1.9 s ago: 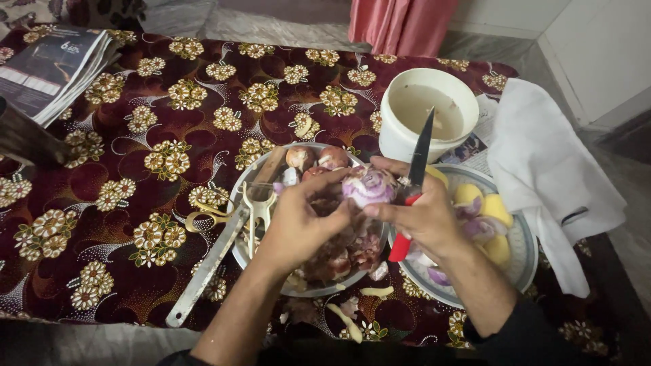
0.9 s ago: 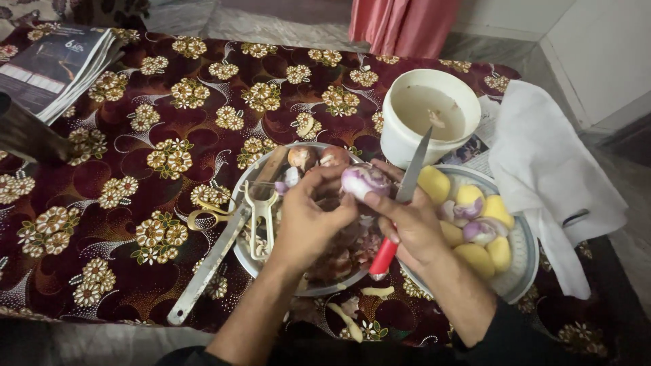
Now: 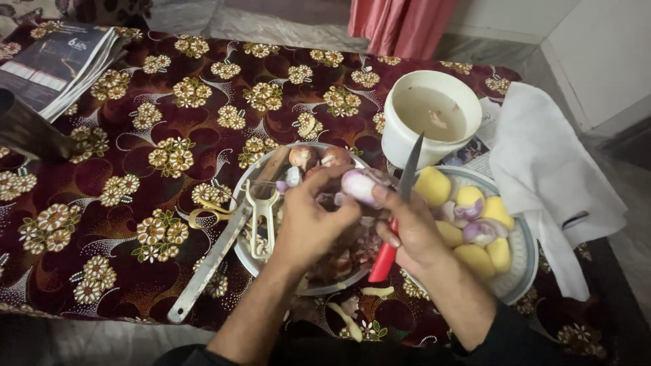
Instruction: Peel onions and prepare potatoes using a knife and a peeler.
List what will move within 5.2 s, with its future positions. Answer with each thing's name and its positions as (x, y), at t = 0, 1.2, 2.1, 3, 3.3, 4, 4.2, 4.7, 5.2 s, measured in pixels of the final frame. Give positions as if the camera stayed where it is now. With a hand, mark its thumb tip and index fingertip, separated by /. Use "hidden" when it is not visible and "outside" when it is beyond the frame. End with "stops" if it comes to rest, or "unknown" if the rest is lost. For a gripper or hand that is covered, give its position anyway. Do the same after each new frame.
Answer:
partly peeled red onion: (365, 187) (369, 198) (380, 214) (374, 194) (379, 201) (389, 191) (385, 193) (373, 209) (367, 201)
red-handled knife: (401, 206) (404, 203) (413, 199) (414, 200) (410, 188) (418, 178) (416, 178) (396, 198) (411, 195)
left hand: (354, 199)/(351, 169) (358, 207)/(354, 187) (360, 239)/(359, 206) (350, 207)/(352, 179) (349, 206)/(350, 189) (323, 193)/(324, 178) (366, 217)/(355, 170) (352, 207)/(359, 191) (312, 187)/(316, 166)
right hand: (382, 189)/(365, 177) (376, 207)/(370, 180) (380, 234)/(370, 192) (378, 221)/(379, 175) (364, 228)/(374, 176) (371, 217)/(381, 171) (367, 219)/(383, 169) (356, 237)/(362, 182) (360, 230)/(372, 176)

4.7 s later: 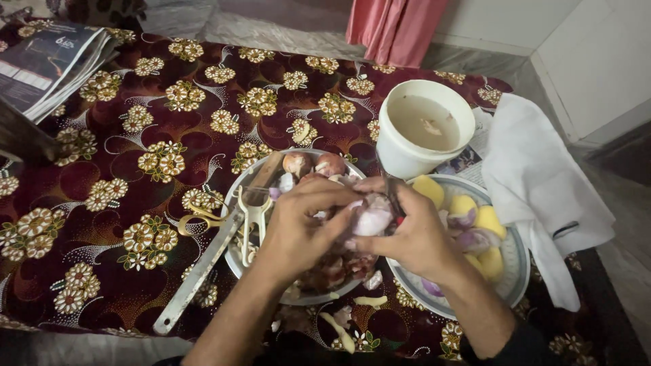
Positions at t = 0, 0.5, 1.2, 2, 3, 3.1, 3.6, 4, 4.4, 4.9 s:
partly peeled red onion: (371, 216) (366, 207) (361, 212) (361, 204) (366, 194) (368, 195) (371, 190) (378, 178) (363, 191) (355, 206)
red-handled knife: (394, 204) (409, 202) (398, 214) (403, 211) (414, 200) (415, 203) (417, 202) (411, 201) (407, 205) (402, 204)
left hand: (350, 213)/(358, 197) (311, 192)/(315, 171) (339, 190)/(340, 174) (347, 220)/(348, 188) (346, 216)/(350, 177) (346, 212)/(349, 177) (346, 209)/(348, 179) (320, 214)/(327, 186) (334, 199)/(335, 171) (340, 221)/(339, 190)
right hand: (354, 243)/(360, 188) (358, 237)/(370, 182) (357, 241)/(360, 185) (367, 235)/(365, 196) (370, 225)/(376, 189) (371, 224)/(375, 189) (365, 214)/(382, 177) (396, 184)/(386, 179) (364, 213)/(372, 177) (362, 239)/(366, 199)

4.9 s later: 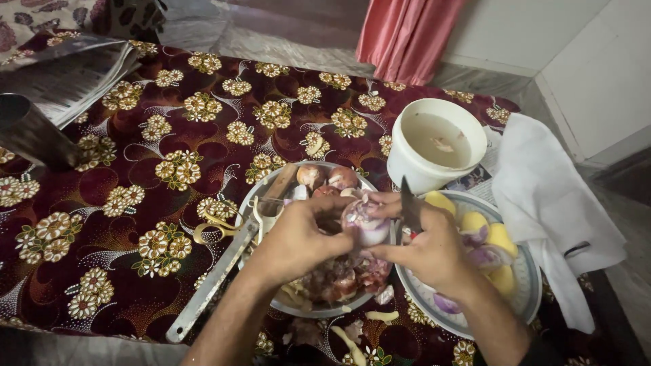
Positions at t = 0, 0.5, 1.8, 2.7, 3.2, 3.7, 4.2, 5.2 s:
partly peeled red onion: (366, 222) (375, 229) (320, 190) (334, 205) (358, 205) (368, 198) (370, 209) (382, 208)
red-handled knife: (412, 221) (415, 229) (371, 214) (382, 249) (398, 228) (406, 222) (407, 218) (416, 215)
left hand: (352, 236)/(350, 205) (348, 244)/(356, 212) (331, 210)/(321, 154) (344, 244)/(351, 177) (360, 240)/(355, 173) (350, 225)/(354, 171) (355, 234)/(356, 193) (367, 237)/(363, 193)
right hand: (372, 254)/(376, 215) (382, 262)/(377, 222) (370, 226)/(372, 221) (378, 231)/(372, 246) (380, 214)/(373, 218) (388, 207)/(381, 210) (381, 214)/(379, 212) (397, 203)/(390, 201)

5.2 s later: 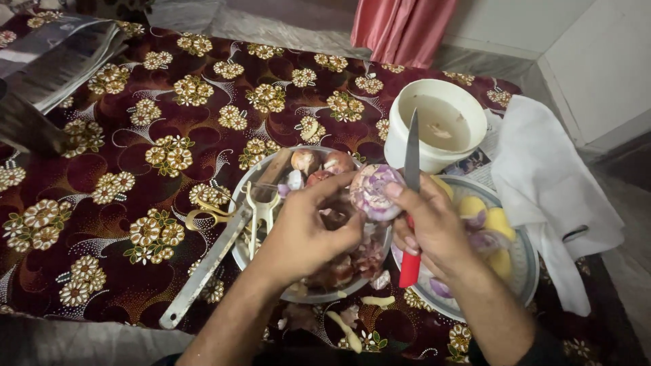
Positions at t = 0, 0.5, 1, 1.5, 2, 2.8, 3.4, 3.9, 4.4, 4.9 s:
partly peeled red onion: (377, 192) (370, 195) (378, 186) (369, 193) (374, 193) (390, 195) (365, 194) (362, 197) (371, 208) (372, 200)
red-handled knife: (412, 199) (404, 204) (407, 207) (398, 213) (401, 215) (397, 226) (388, 222) (390, 219) (401, 208) (410, 204)
left hand: (361, 222)/(357, 177) (361, 219)/(357, 181) (364, 221)/(360, 170) (354, 218)/(353, 172) (349, 206)/(355, 173) (334, 195)/(332, 180) (355, 214)/(352, 173) (342, 200)/(349, 179) (316, 186)/(314, 175) (352, 218)/(355, 185)
right hand: (393, 187)/(386, 185) (376, 198)/(377, 186) (402, 184)/(388, 193) (390, 193)/(375, 191) (392, 192)/(375, 199) (407, 177)/(375, 210) (397, 179)/(360, 211) (386, 190)/(365, 203) (387, 228)/(363, 185) (387, 222)/(376, 180)

